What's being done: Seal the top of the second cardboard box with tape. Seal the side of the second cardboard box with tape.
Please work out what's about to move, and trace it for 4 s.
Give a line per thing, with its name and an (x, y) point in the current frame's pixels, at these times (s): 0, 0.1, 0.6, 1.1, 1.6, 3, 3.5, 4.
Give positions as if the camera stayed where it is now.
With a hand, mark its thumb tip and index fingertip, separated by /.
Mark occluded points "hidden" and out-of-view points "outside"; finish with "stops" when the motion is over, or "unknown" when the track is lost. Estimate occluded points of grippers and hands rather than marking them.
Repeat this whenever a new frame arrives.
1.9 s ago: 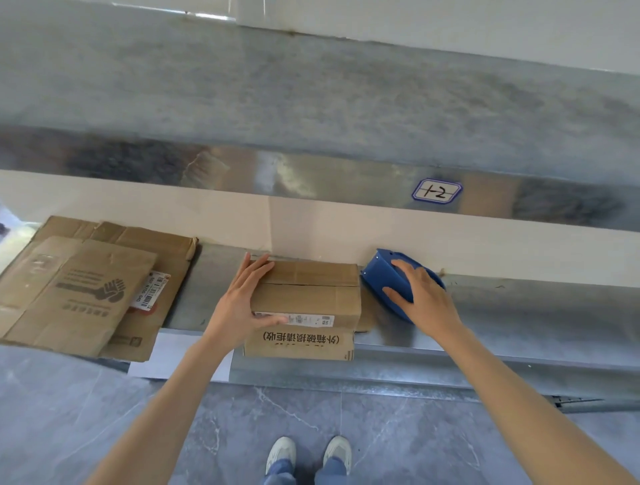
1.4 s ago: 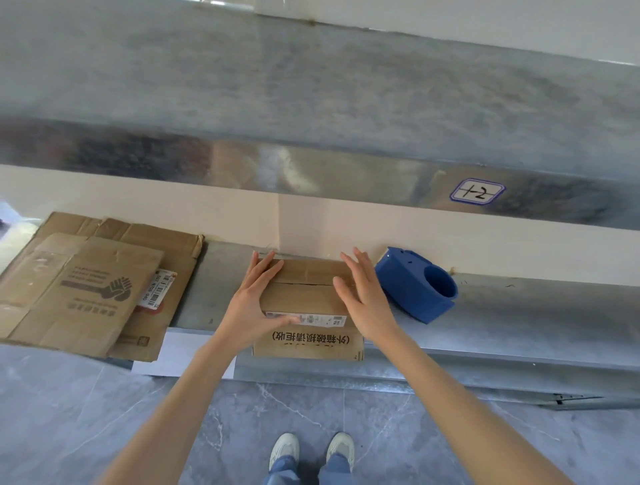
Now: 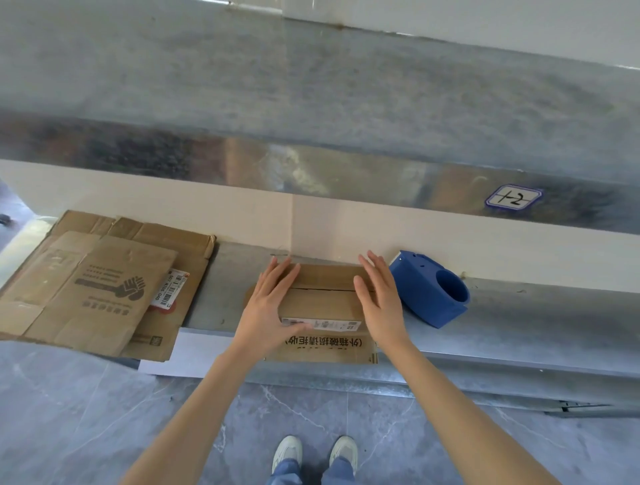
small brown cardboard box: (321, 303) (322, 302) (301, 294) (308, 293) (323, 294) stops
blue tape dispenser: (429, 289) (429, 289) (429, 289) (429, 289) (423, 291) (444, 280) (429, 288) (425, 301)
left hand: (314, 322)/(296, 262) (314, 323)/(295, 261) (272, 302)/(273, 254) (276, 298)/(272, 265) (328, 310)/(291, 280) (353, 285)/(340, 257) (350, 292)/(372, 257) (341, 304)/(361, 301)
right hand: (357, 276)/(357, 256) (362, 275)/(364, 256) (332, 284)/(345, 266) (343, 274)/(345, 263) (417, 285)/(415, 259) (440, 296)/(428, 253) (427, 315)/(412, 278) (425, 322)/(404, 287)

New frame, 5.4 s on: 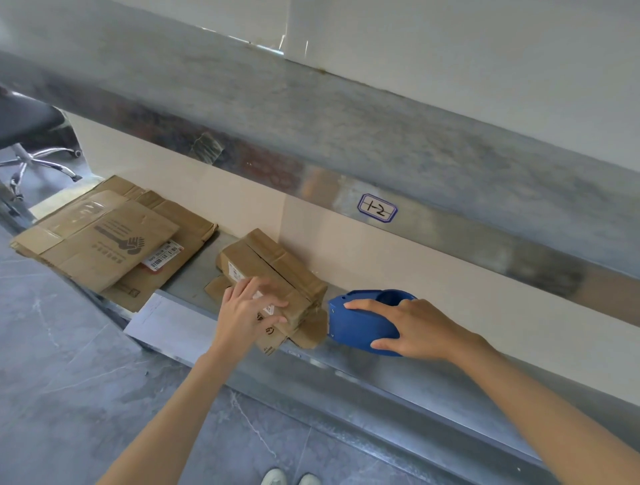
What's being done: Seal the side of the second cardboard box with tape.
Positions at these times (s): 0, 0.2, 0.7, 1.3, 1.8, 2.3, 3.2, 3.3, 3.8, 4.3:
small brown cardboard box: (271, 280) (270, 279) (268, 280) (267, 281) (271, 291) (258, 296) (261, 295) stops
blue tape dispenser: (370, 321) (370, 317) (369, 318) (372, 316) (363, 323) (334, 326) (355, 319) (351, 317) (337, 317) (364, 314)
left hand: (290, 316)/(284, 309) (282, 315)/(281, 309) (288, 320)/(284, 306) (288, 304)/(296, 293) (295, 343)/(297, 302) (268, 345)/(280, 302) stops
right hand: (370, 334)/(350, 292) (371, 332)/(351, 290) (371, 335)/(350, 294) (372, 333)/(353, 292) (366, 338)/(339, 302) (338, 341)/(310, 306) (354, 329)/(332, 292) (350, 328)/(329, 291) (326, 323)/(309, 288) (352, 323)/(358, 288)

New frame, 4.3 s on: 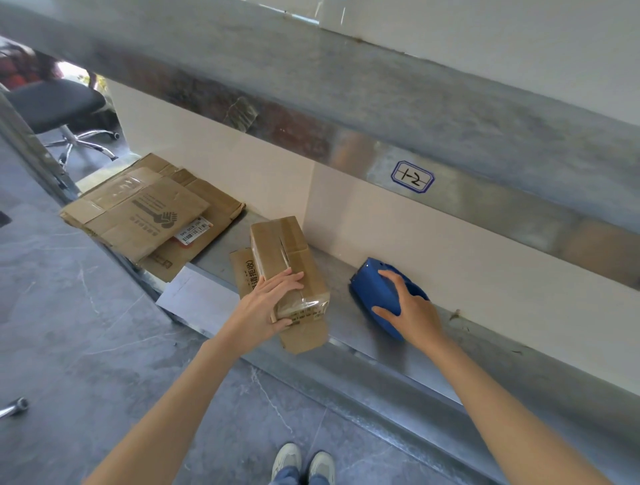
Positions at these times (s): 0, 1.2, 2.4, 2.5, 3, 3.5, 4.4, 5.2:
left hand: (293, 322)/(301, 284) (297, 306)/(296, 284) (265, 308)/(292, 285) (265, 307)/(292, 285) (267, 308)/(292, 288) (279, 307)/(292, 288) (295, 321)/(296, 275) (258, 264)/(260, 227)
right hand: (374, 306)/(382, 272) (309, 304)/(310, 279) (328, 293)/(311, 276) (328, 293)/(311, 276) (323, 288)/(311, 278) (319, 287)/(311, 276) (334, 291)/(314, 267) (297, 285)/(338, 260)

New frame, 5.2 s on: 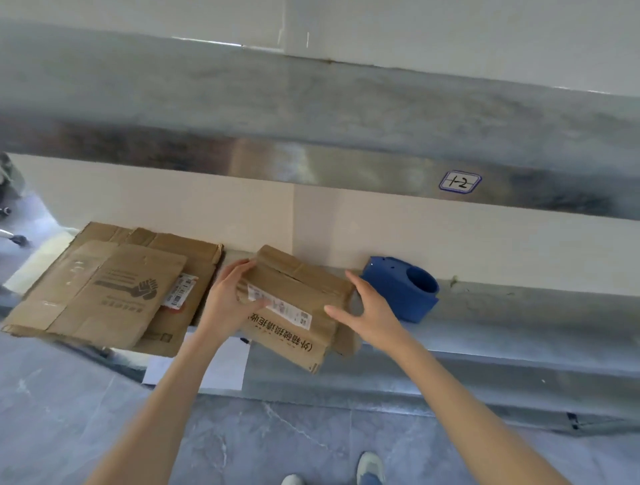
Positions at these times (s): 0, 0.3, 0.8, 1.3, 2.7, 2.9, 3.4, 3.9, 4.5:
left hand: (268, 301)/(256, 263) (264, 311)/(247, 275) (262, 320)/(262, 267) (262, 322)/(262, 270) (282, 325)/(264, 271) (281, 325)/(263, 271) (267, 326)/(259, 272) (270, 324)/(251, 272) (261, 341)/(247, 280)
right hand: (323, 309)/(346, 270) (307, 329)/(338, 263) (324, 327)/(339, 255) (326, 328)/(343, 265) (307, 330)/(335, 267) (308, 330)/(338, 266) (311, 327)/(335, 264) (310, 310)/(341, 258) (318, 298)/(336, 261)

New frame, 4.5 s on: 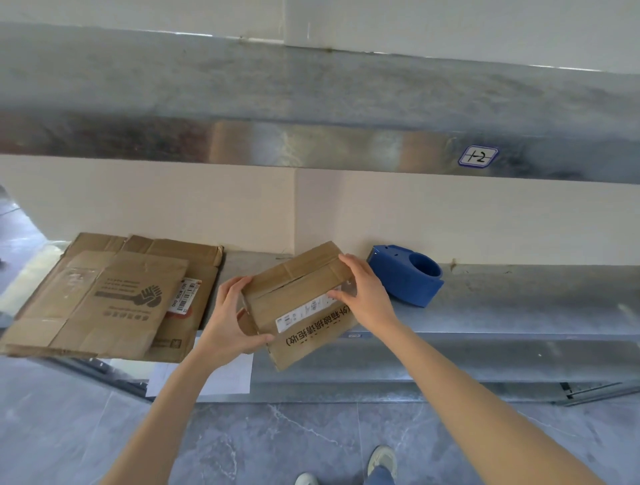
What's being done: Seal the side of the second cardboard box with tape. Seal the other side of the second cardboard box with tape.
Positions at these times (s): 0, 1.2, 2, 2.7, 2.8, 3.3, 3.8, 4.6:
small brown cardboard box: (299, 299) (251, 304) (290, 298) (298, 276) (299, 277) (307, 288) stops
left hand: (274, 337)/(254, 279) (276, 354)/(241, 323) (314, 340)/(289, 314) (318, 312)/(297, 288) (322, 316)/(301, 295) (334, 325)/(317, 303) (323, 321)/(301, 299) (312, 324)/(287, 300)
right hand: (327, 290)/(341, 252) (295, 331)/(263, 282) (331, 313)/(307, 290) (327, 291)/(310, 263) (328, 297)/(312, 269) (339, 310)/(321, 280) (357, 276)/(341, 256) (398, 286)/(388, 243)

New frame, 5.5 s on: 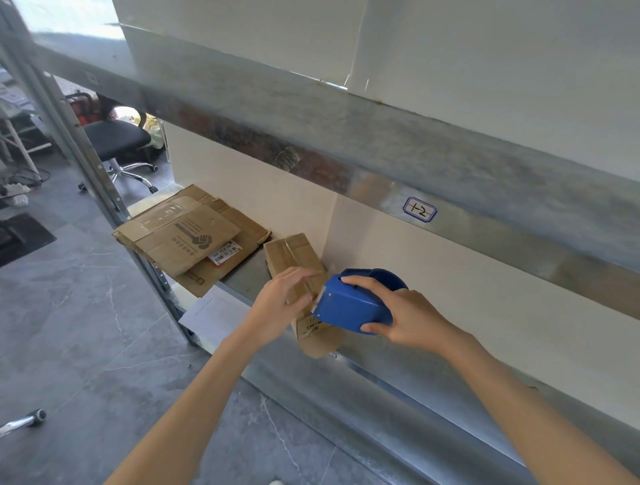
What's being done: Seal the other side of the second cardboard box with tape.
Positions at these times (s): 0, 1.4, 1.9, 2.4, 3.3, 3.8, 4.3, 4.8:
blue tape dispenser: (359, 301) (368, 317) (372, 325) (373, 320) (368, 313) (369, 312) (370, 307) (349, 315)
left hand: (311, 293)/(322, 272) (263, 318)/(266, 315) (274, 314)/(278, 309) (281, 321)/(293, 299) (294, 315)/(302, 304) (289, 305)/(301, 303) (310, 334)/(302, 308) (288, 332)/(302, 299)
right hand: (362, 326)/(347, 275) (370, 330)/(349, 287) (376, 351)/(350, 298) (374, 335)/(358, 295) (373, 329)/(360, 288) (374, 330)/(361, 289) (373, 325)/(360, 285) (352, 335)/(334, 295)

